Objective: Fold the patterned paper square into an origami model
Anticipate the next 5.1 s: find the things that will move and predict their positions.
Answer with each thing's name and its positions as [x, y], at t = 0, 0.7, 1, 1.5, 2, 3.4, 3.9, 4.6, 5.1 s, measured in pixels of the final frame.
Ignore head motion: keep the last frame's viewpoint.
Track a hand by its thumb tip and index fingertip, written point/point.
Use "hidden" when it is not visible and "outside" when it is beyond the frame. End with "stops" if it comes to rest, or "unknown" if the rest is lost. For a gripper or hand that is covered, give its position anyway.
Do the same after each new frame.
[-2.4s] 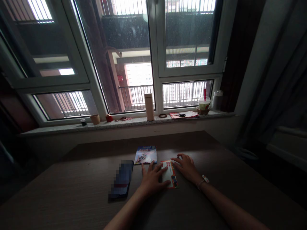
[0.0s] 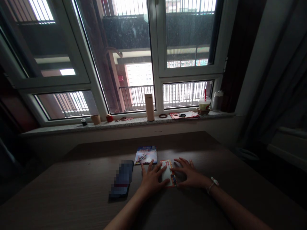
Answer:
patterned paper square: [167, 174] [168, 169] [168, 169] [168, 167] [168, 165] [170, 166] [171, 171] stops
left hand: [170, 181]/[168, 167] [168, 182]/[164, 169] [168, 184]/[165, 169] [166, 178]/[165, 172] [166, 178]/[164, 171] [166, 178]/[167, 170] [171, 186]/[171, 172] stops
right hand: [178, 190]/[171, 170] [179, 182]/[171, 167] [177, 181]/[172, 171] [174, 179]/[172, 175] [177, 170]/[174, 169] [178, 173]/[174, 171] [177, 179]/[171, 170] [179, 187]/[171, 170] [177, 182]/[172, 172]

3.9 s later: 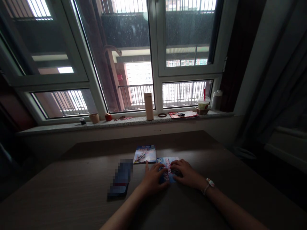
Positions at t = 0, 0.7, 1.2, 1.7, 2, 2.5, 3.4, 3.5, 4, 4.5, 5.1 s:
left hand: [169, 184]/[169, 171] [169, 185]/[169, 171] [169, 182]/[168, 173] [165, 173]/[167, 173] [165, 175]/[165, 166] [164, 171]/[166, 169] [166, 173]/[167, 169] [166, 173]/[167, 169] [165, 172]/[167, 167] stops
right hand: [175, 178]/[169, 169] [177, 186]/[170, 169] [175, 181]/[170, 171] [176, 172]/[175, 175] [175, 169]/[174, 168] [175, 168]/[172, 168] [174, 170]/[171, 168] [174, 171]/[171, 169] [173, 168]/[171, 166] stops

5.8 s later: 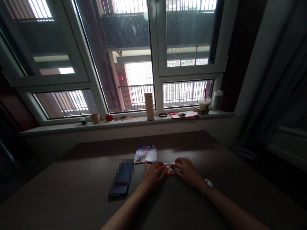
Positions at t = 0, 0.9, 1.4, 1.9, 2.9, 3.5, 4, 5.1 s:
left hand: [166, 171]/[168, 167] [165, 170]/[168, 167] [165, 171]/[167, 166] [168, 172]/[168, 167] [165, 175]/[168, 172] [166, 175]/[167, 172] [168, 176]/[169, 168] [170, 177]/[169, 169]
right hand: [174, 170]/[170, 166] [173, 169]/[170, 165] [173, 169]/[169, 166] [172, 168]/[170, 168] [173, 171]/[169, 168] [173, 171]/[169, 168] [174, 172]/[169, 167] [178, 178]/[172, 164]

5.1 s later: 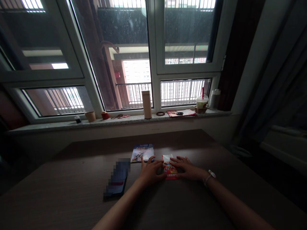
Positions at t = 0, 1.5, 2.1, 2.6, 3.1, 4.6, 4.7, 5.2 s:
right hand: [175, 177]/[169, 163] [176, 163]/[175, 161] [174, 165]/[174, 165] [174, 165]/[172, 161] [175, 165]/[173, 163] [174, 161]/[173, 161] [174, 161]/[173, 161] [174, 168]/[172, 161]

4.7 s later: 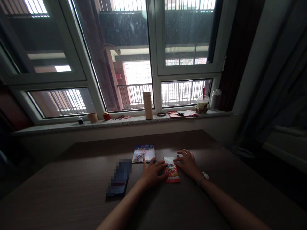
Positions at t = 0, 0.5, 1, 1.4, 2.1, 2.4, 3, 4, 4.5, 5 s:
left hand: [168, 175]/[168, 165] [168, 175]/[168, 165] [168, 175]/[168, 165] [168, 175]/[168, 165] [168, 175]/[168, 165] [168, 175]/[168, 165] [168, 175]/[168, 164] [169, 182]/[167, 164] stops
right hand: [175, 162]/[174, 161] [175, 169]/[174, 162] [177, 173]/[173, 162] [175, 170]/[174, 167] [180, 182]/[173, 167] [180, 182]/[174, 167] [178, 181]/[175, 168] [179, 180]/[174, 162] [177, 171]/[177, 170] [176, 164]/[176, 163]

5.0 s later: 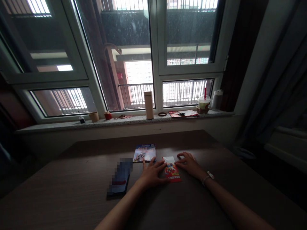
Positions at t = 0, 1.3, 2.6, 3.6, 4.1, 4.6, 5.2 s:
right hand: [177, 163]/[176, 163] [176, 163]/[174, 160] [181, 183]/[175, 162] [179, 169]/[177, 167] [178, 165]/[175, 161] [176, 161]/[174, 157] [176, 162]/[174, 159]

